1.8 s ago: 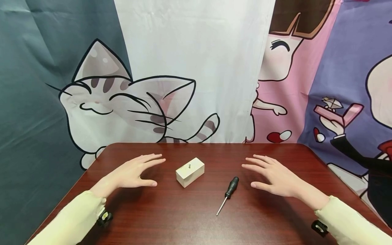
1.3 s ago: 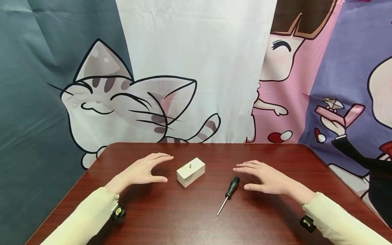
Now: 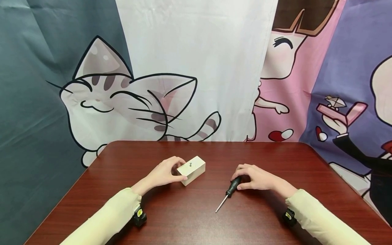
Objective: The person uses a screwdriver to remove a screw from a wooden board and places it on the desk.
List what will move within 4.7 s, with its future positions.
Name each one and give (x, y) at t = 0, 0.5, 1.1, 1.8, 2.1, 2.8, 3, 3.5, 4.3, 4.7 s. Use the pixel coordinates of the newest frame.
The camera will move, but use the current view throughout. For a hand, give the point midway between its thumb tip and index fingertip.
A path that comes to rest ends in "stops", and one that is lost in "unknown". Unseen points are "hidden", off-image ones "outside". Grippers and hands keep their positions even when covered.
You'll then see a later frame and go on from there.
small pale wooden block: (192, 171) (192, 170) (193, 172) (198, 175) (200, 177) (206, 183) (207, 184) (212, 187) (212, 190) (213, 194)
black-handled screwdriver: (230, 191) (230, 190) (233, 185) (235, 177) (234, 173) (233, 166) (233, 164) (232, 158) (222, 159) (222, 164)
small metal screw: (190, 164) (190, 164) (192, 165) (197, 169) (198, 171) (205, 177) (207, 178) (211, 181) (212, 184) (212, 188)
left hand: (185, 173) (186, 173) (186, 173) (190, 176) (191, 177) (196, 182) (198, 183) (201, 184) (200, 188) (200, 193)
right hand: (234, 186) (234, 186) (239, 182) (238, 173) (236, 167) (235, 155) (235, 154) (235, 148) (226, 148) (225, 152)

